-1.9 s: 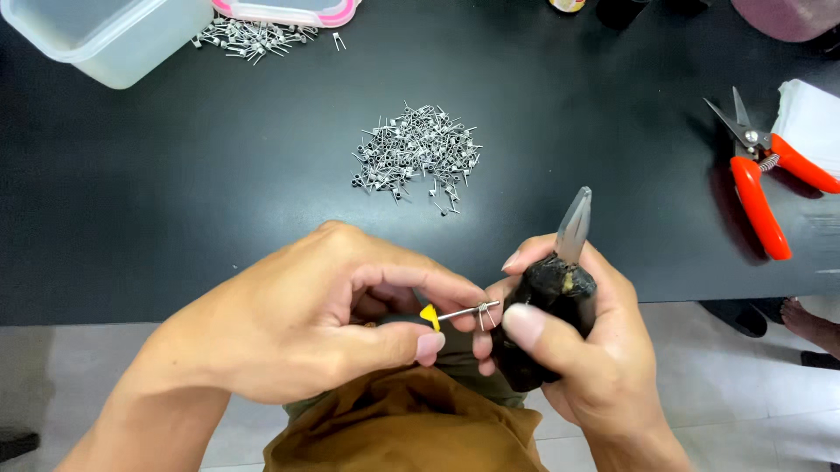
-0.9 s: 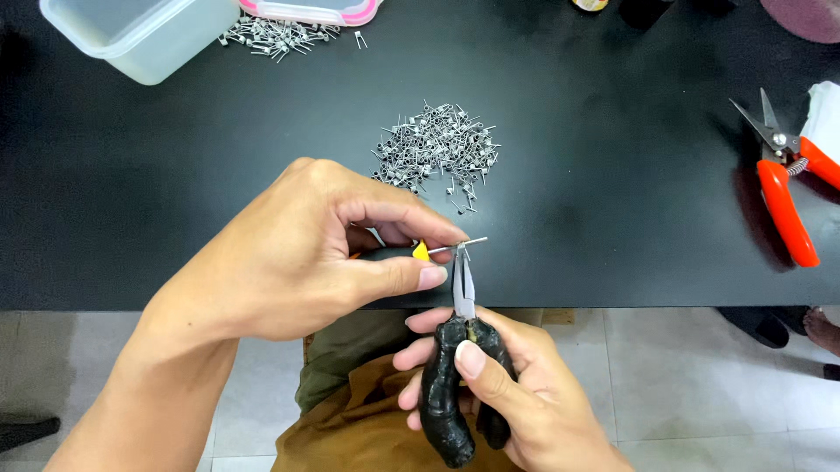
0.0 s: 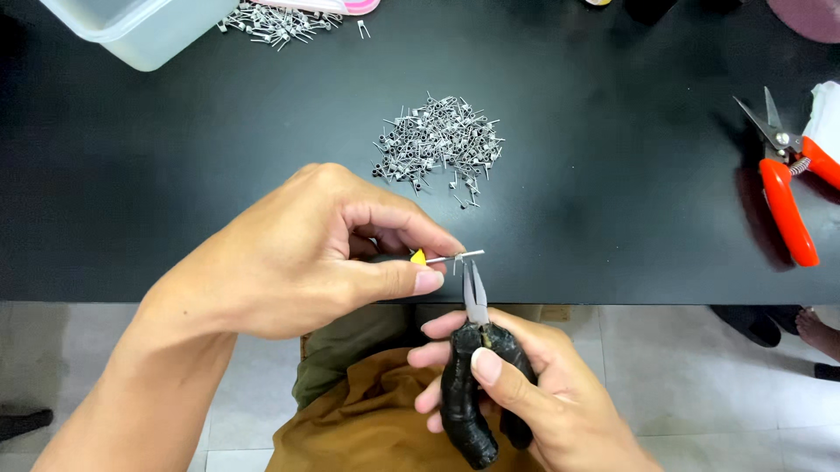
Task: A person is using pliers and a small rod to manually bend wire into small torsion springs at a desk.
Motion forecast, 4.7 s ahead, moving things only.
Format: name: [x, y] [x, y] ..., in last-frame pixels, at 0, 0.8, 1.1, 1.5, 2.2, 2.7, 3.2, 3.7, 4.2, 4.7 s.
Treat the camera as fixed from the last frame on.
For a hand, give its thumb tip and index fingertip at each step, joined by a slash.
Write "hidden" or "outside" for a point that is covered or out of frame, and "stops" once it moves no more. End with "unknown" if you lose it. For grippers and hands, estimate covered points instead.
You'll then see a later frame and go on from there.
black-handled pliers: [480, 354] [486, 369] [484, 361] [505, 376] [552, 300] [582, 314] [643, 234] [660, 215] stops
yellow and black screwdriver: [419, 260] [416, 261] [419, 269] [418, 269] [408, 270] [281, 214] [277, 139] [388, 199] [423, 225] [466, 282]
small wire torsion spring: [459, 260] [458, 261] [459, 269] [462, 269] [447, 275] [366, 217] [301, 77] hidden hidden hidden
small wire torsion spring: hidden hidden hidden hidden hidden hidden hidden [472, 198] [493, 229] [516, 263]
left hand: [444, 279]/[458, 271] [443, 283]/[459, 269] [446, 287]/[463, 282] [442, 290]/[466, 277] [426, 293]/[448, 281] [307, 239]/[331, 178] [292, 160]/[298, 120] [401, 215]/[428, 192] [442, 246]/[461, 225] [485, 301]/[503, 294]
right hand: [473, 352]/[426, 332] [479, 378]/[436, 350] [475, 363]/[431, 346] [506, 379]/[458, 355] [540, 299]/[526, 273] [562, 312]/[548, 283] [618, 243]/[624, 198] [496, 229]/[493, 196] [508, 219]/[510, 223] [517, 267]/[525, 250]

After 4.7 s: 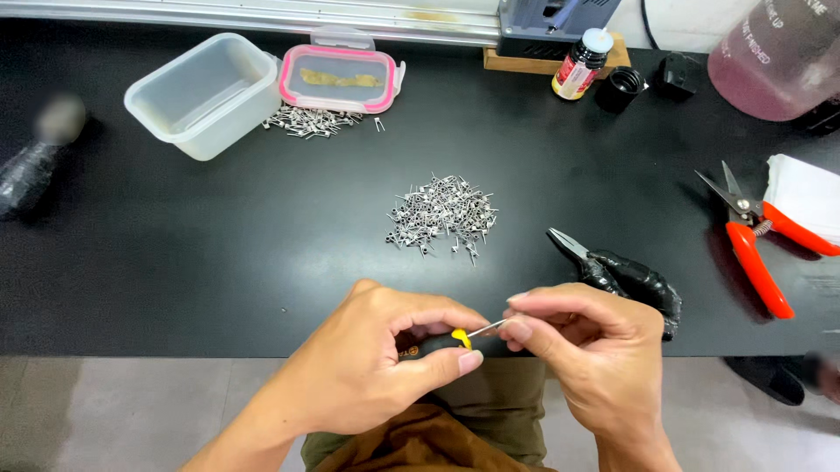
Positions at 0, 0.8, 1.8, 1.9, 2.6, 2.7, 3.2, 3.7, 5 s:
black-handled pliers: [619, 277] [601, 272] [526, 339] [527, 341] [555, 346] [559, 346] [559, 342] [562, 345] [556, 349]
yellow and black screwdriver: [461, 338] [444, 310] [429, 299] [428, 301] [434, 299] [436, 301] [441, 304] [442, 306] [444, 315]
small wire torsion spring: [505, 321] [477, 293] [460, 271] [460, 273] [467, 275] [466, 276] [475, 282] [476, 287] [475, 298]
left hand: [477, 356]/[493, 349] [457, 322]/[489, 286] [440, 319]/[469, 256] [439, 320]/[469, 258] [445, 311]/[461, 257] [447, 314]/[463, 270] [450, 313]/[465, 270] [456, 323]/[473, 281] [451, 328]/[476, 300]
right hand: [507, 325]/[513, 310] [613, 318]/[601, 242] [508, 347]/[494, 294] [508, 348]/[493, 298] [544, 361]/[527, 304] [547, 343]/[528, 300] [545, 356]/[529, 304] [545, 358]/[527, 307] [559, 352]/[528, 309]

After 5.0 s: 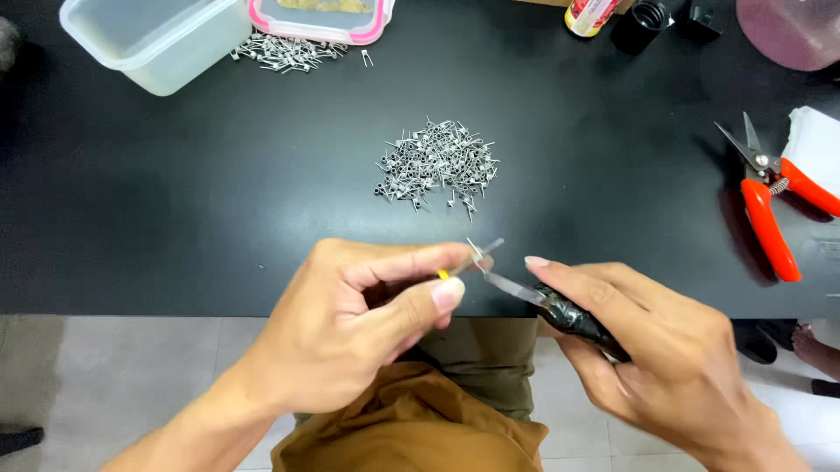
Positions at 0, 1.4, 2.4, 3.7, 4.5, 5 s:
black-handled pliers: [564, 313] [564, 324] [620, 363] [570, 381] stops
small wire torsion spring: [478, 257] [465, 276] [440, 332] [451, 378] stops
left hand: [453, 290]/[479, 259] [451, 275]/[458, 296] [442, 340]/[434, 319] [448, 366]/[446, 359] [455, 361]/[450, 356] [451, 358]/[444, 354]
right hand: [566, 315]/[536, 270] [568, 333]/[541, 283] [580, 334]/[565, 293] [562, 357]/[513, 324] [557, 352]/[509, 322] [555, 348]/[508, 326]

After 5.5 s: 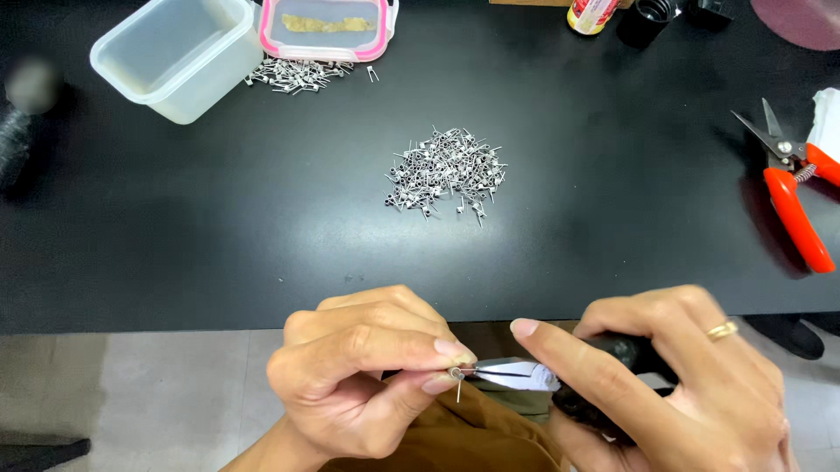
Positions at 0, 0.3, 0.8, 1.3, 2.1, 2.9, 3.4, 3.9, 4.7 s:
black-handled pliers: [588, 379] [632, 349] [605, 374] [584, 379] [587, 386] [588, 370] [593, 377] [599, 363] [574, 318]
small wire torsion spring: [457, 376] [448, 377] [464, 384] [462, 386] [462, 390] [472, 370] [468, 380] [466, 376] [515, 321]
left hand: [455, 363]/[449, 357] [448, 364]/[439, 355] [458, 361]/[450, 367] [458, 365]/[445, 369] [464, 384]/[449, 373] [473, 359]/[465, 357] [468, 370]/[460, 367] [465, 368]/[459, 366] [474, 339]/[527, 335]
right hand: [579, 358]/[526, 325] [604, 330]/[571, 291] [577, 351]/[543, 316] [589, 366]/[521, 331] [548, 377]/[513, 344] [586, 336]/[527, 321] [595, 342]/[530, 325] [588, 331]/[535, 319] [519, 329]/[538, 297]

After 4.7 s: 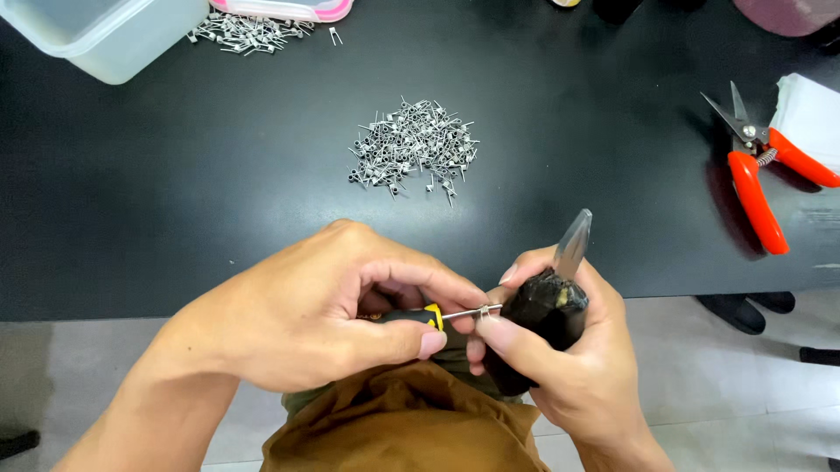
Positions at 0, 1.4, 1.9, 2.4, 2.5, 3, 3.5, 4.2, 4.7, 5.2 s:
black-handled pliers: [543, 308] [439, 355] [453, 372] [463, 382] [482, 379] [512, 303] [620, 257] [623, 221] [621, 222] [616, 226]
yellow and black screwdriver: [433, 317] [398, 261] [394, 274] [389, 276] [388, 273] [410, 296] [384, 285] [362, 266] [270, 222] [266, 190]
small wire torsion spring: [484, 312] [443, 254] [436, 276] [431, 277] [431, 273] [458, 297] [430, 286] [406, 263] [323, 213] [320, 215]
left hand: [440, 334]/[496, 328] [419, 275]/[435, 267] [416, 297]/[440, 283] [412, 302]/[434, 277] [411, 303]/[436, 278] [434, 322]/[466, 312] [399, 311]/[434, 289] [371, 295]/[409, 265] [283, 241]/[327, 197] [320, 240]/[298, 170]
right hand: [488, 320]/[508, 286] [439, 348]/[403, 329] [448, 371]/[408, 345] [459, 386]/[421, 355] [482, 378]/[440, 346] [478, 308]/[480, 277] [607, 238]/[600, 218] [608, 202]/[611, 182] [609, 202]/[613, 182] [646, 201]/[609, 182]

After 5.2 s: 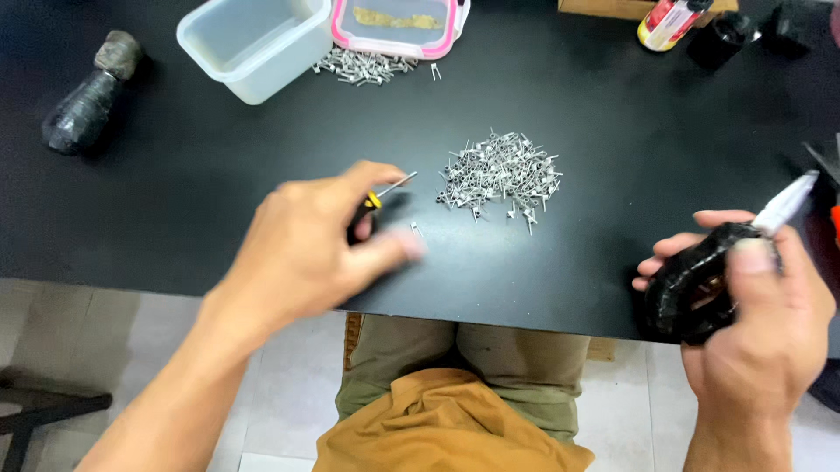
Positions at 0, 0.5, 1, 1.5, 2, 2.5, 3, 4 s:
black-handled pliers: [719, 266] [681, 245] [725, 251] [725, 251] [725, 251] [725, 251] [679, 272] [605, 287]
yellow and black screwdriver: [373, 201] [360, 176] [455, 233] [471, 241] [512, 295] [516, 309] [509, 254] [506, 237]
small wire torsion spring: hidden hidden [531, 217] [539, 225] [575, 276] [555, 300] [550, 228] [537, 207]
left hand: [414, 250]/[400, 186] [394, 205]/[392, 169] [467, 253]/[482, 237] [484, 260]/[495, 246] [531, 317]/[535, 313] [529, 330]/[566, 304] [526, 268]/[559, 223] [522, 255]/[554, 193]
right hand: [750, 245]/[705, 222] [643, 256]/[672, 201] [543, 217]/[539, 223] [551, 230]/[556, 240] [583, 274]/[574, 270] [578, 289]/[589, 279] [648, 282]/[654, 229] [589, 282]/[596, 231]

